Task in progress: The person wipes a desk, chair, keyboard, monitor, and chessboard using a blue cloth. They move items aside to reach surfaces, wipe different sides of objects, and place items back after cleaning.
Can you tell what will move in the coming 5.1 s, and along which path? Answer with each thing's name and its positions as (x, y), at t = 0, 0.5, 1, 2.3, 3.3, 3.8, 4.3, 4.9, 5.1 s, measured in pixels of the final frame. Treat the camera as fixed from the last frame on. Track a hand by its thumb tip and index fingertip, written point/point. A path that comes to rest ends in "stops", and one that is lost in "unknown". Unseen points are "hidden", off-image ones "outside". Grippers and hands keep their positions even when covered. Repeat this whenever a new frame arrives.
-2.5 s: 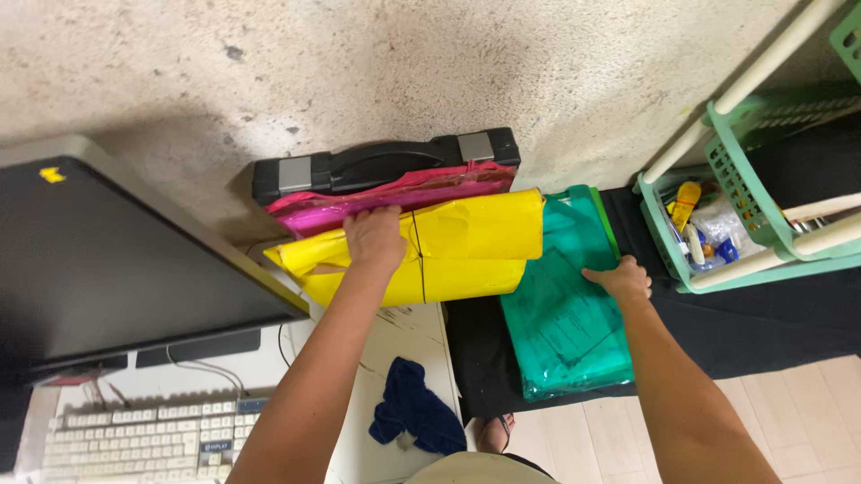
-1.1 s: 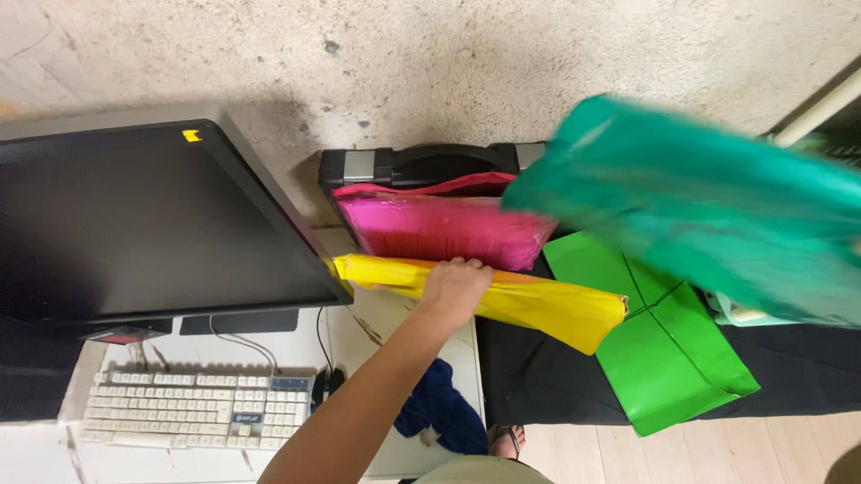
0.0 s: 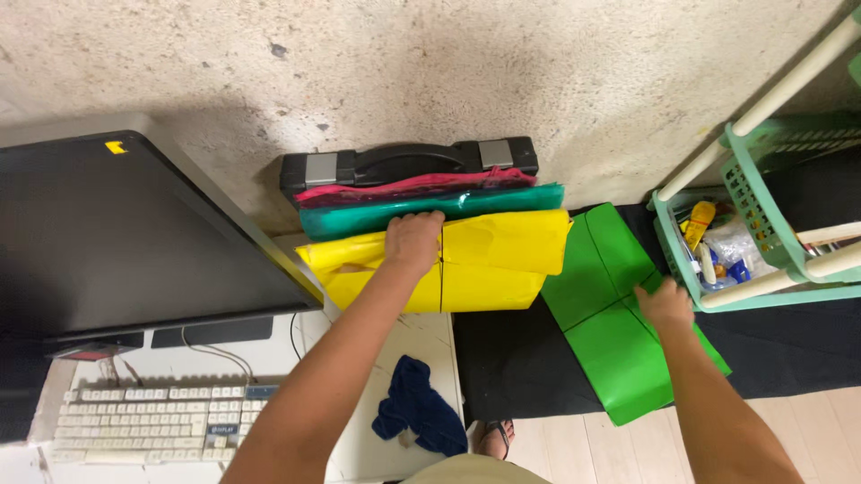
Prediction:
yellow envelope folder: (437, 261) (443, 263) (440, 259) (472, 218) (472, 218) (472, 218) hidden hidden hidden
green envelope folder: (623, 312) (605, 317) hidden (464, 296) stops
blue cloth: (418, 406) (418, 406) (418, 406) (411, 392) outside (253, 472) outside (255, 413) (266, 396)
left hand: (434, 237)/(437, 226) (429, 250)/(431, 226) (413, 239)/(411, 219) (362, 386)/(362, 369) outside (59, 477)/(37, 468) (45, 445)/(9, 434) (80, 461)/(36, 422) outside/(28, 429)
right hand: (625, 280)/(666, 265) (636, 321)/(670, 303) unknown

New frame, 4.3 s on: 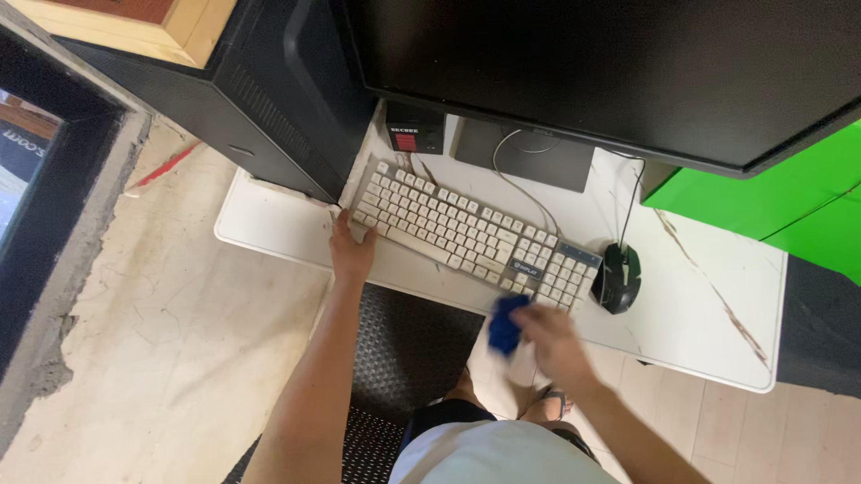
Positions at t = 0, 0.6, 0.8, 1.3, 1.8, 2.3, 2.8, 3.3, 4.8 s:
blue cloth: (507, 323) (581, 258) (573, 248) (399, 200) (449, 217) (474, 247) (558, 265) (563, 265) (646, 320)
white keyboard: (474, 235) (494, 245) (495, 244) (507, 248) (506, 247) (508, 252) (545, 267) (543, 266) (570, 270)
left hand: (373, 231)/(345, 212) (410, 253)/(378, 207) (412, 272)/(379, 210) (414, 269)/(377, 213) (415, 267)/(381, 210) (417, 268)/(384, 213) (415, 263)/(393, 226) (433, 228)/(435, 235) (467, 259)/(470, 239)
right hand: (536, 333)/(519, 314) (592, 274)/(599, 253) (563, 262)/(579, 237) (404, 221)/(393, 202) (452, 224)/(446, 210) (493, 272)/(472, 251) (557, 291)/(555, 266) (557, 290)/(556, 263) (682, 314)/(666, 306)

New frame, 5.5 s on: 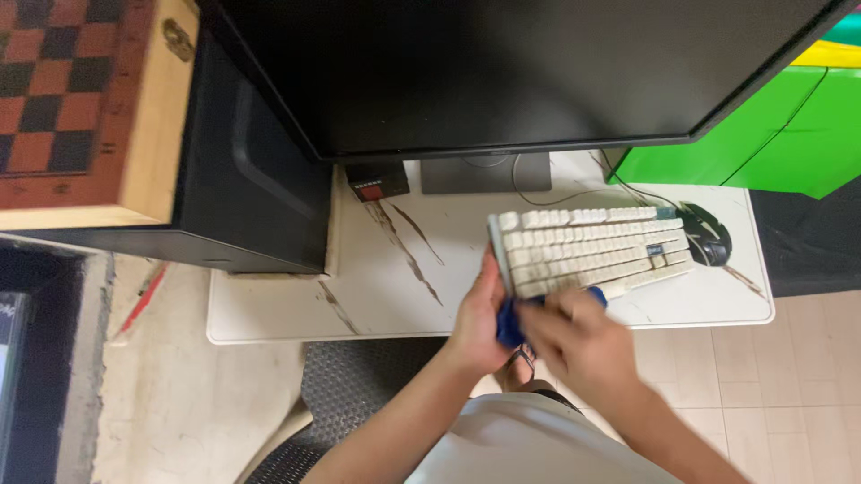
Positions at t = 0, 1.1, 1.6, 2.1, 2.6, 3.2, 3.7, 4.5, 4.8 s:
blue cloth: (518, 320) (519, 244) (504, 236) (537, 239) (621, 230) (654, 227) (636, 228) (649, 244) (620, 245)
white keyboard: (592, 251) (589, 253) (598, 273) (592, 268) (605, 265) (613, 264) (617, 261) (620, 264) (632, 267)
left hand: (484, 257)/(525, 240) (546, 304)/(533, 259) (520, 295)/(509, 258) (513, 300)/(492, 249) (514, 295)/(510, 238) (513, 292)/(517, 235) (515, 292)/(520, 234) (514, 292)/(519, 236) (531, 294)/(538, 237)
right hand: (535, 326)/(528, 309) (546, 257)/(519, 253) (523, 259)/(521, 246) (555, 266)/(546, 242) (641, 241)/(634, 222) (656, 258)/(650, 243) (632, 257)/(629, 238) (669, 251)/(659, 233) (638, 260)/(630, 236)

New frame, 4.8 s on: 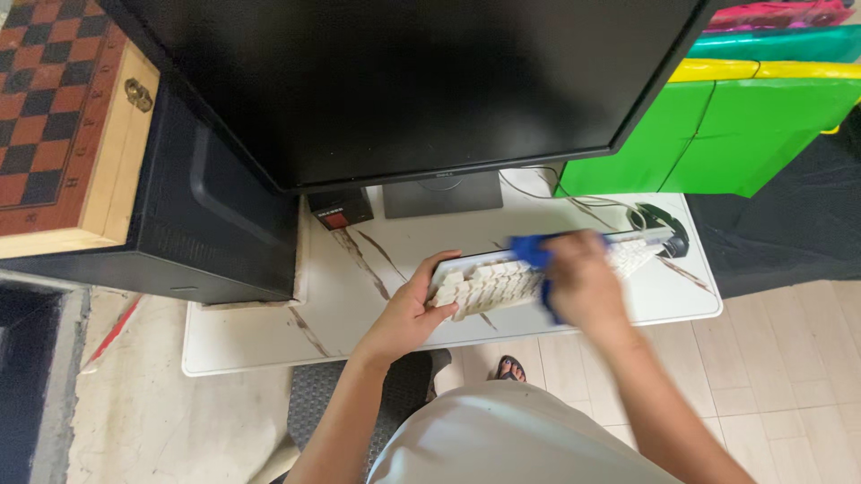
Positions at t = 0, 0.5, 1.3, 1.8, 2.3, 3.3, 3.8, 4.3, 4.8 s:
blue cloth: (538, 255) (622, 235) (614, 234) (614, 264) (682, 142) (646, 130) (646, 142) (520, 280) (572, 275)
white keyboard: (545, 276) (511, 271) (490, 279) (491, 275) (526, 223) (556, 211) (560, 209) (528, 193) (523, 220)
left hand: (458, 310)/(458, 255) (420, 310)/(417, 263) (389, 311)/(384, 273) (378, 309)/(372, 274) (403, 299)/(403, 278) (549, 194)/(533, 140) (533, 189)/(524, 143) (499, 169)/(498, 127) (483, 190)/(499, 140)
right hand: (556, 268)/(546, 247) (636, 239)/(637, 224) (620, 236)/(614, 224) (622, 232)/(615, 224) (657, 150)/(658, 116) (614, 114)/(618, 69) (670, 112)/(665, 88) (530, 245)/(522, 244) (570, 245)/(564, 222)

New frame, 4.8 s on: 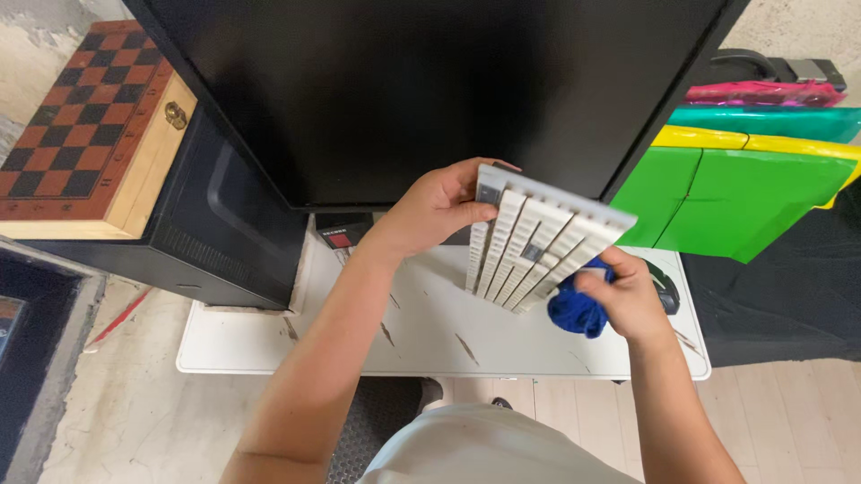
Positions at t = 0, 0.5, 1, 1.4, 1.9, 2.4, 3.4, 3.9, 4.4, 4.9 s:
blue cloth: (579, 304) (478, 322) (451, 297) (440, 291) (478, 296) (489, 286) (527, 340) (486, 315) (408, 303) (459, 331)
white keyboard: (531, 245) (428, 293) (414, 302) (410, 304) (411, 308) (414, 305) (422, 308) (419, 309) (444, 308) (528, 307)
left hand: (493, 212)/(511, 169) (391, 280)/(352, 227) (371, 293)/(338, 229) (343, 275)/(339, 230) (368, 293)/(336, 234) (357, 297)/(328, 237) (359, 295)/(333, 234) (366, 296)/(339, 234) (362, 276)/(357, 230) (607, 320)/(569, 225)
right hand: (578, 275)/(575, 253) (477, 353)/(471, 314) (455, 319)/(448, 298) (437, 302)/(431, 277) (467, 269)/(464, 258) (489, 267)/(489, 261) (530, 308)/(529, 302) (488, 298)/(484, 291) (400, 383)/(409, 306) (510, 346)/(530, 315)

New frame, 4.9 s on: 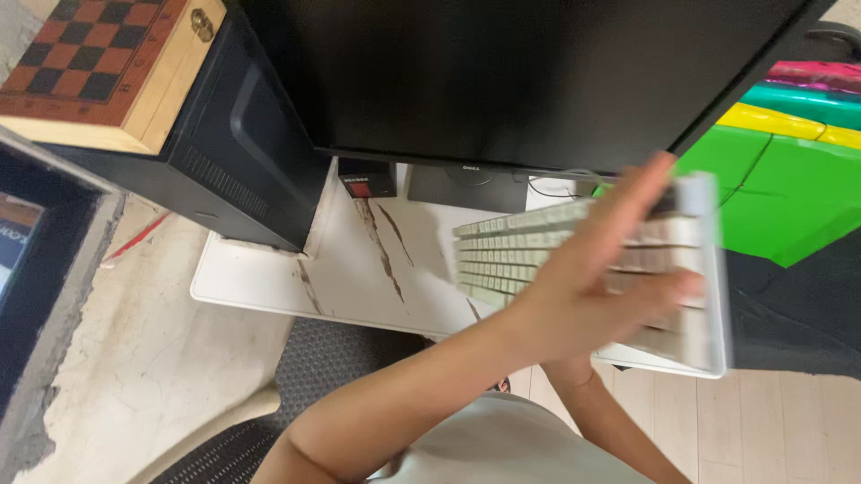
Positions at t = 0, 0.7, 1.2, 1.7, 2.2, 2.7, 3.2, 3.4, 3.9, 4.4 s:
blue cloth: (492, 280) (524, 311) (496, 302) (411, 295) (470, 250) (579, 243) (638, 286) (663, 337) (600, 231) (541, 217)
white keyboard: (572, 262) (552, 246) (515, 239) (466, 205) (449, 173) (465, 174) (459, 230) (454, 261) (476, 268) (468, 282)
left hand: (673, 277)/(647, 171) (395, 281)/(398, 276) (374, 245)/(403, 238) (315, 217)/(353, 211) (276, 211)/(315, 200) (294, 209)/(333, 197) (334, 238)/(366, 229) (346, 259)/(374, 254) (379, 271)/(397, 285) (342, 261)/(338, 255)
right hand: (539, 303)/(565, 274) (549, 271)/(554, 263) (515, 259)/(515, 254) (368, 313)/(370, 278) (414, 230)/(421, 207) (547, 247)/(569, 233) (619, 300)/(637, 282) (677, 333)/(685, 331) (598, 220)/(617, 198) (541, 237)/(535, 215)

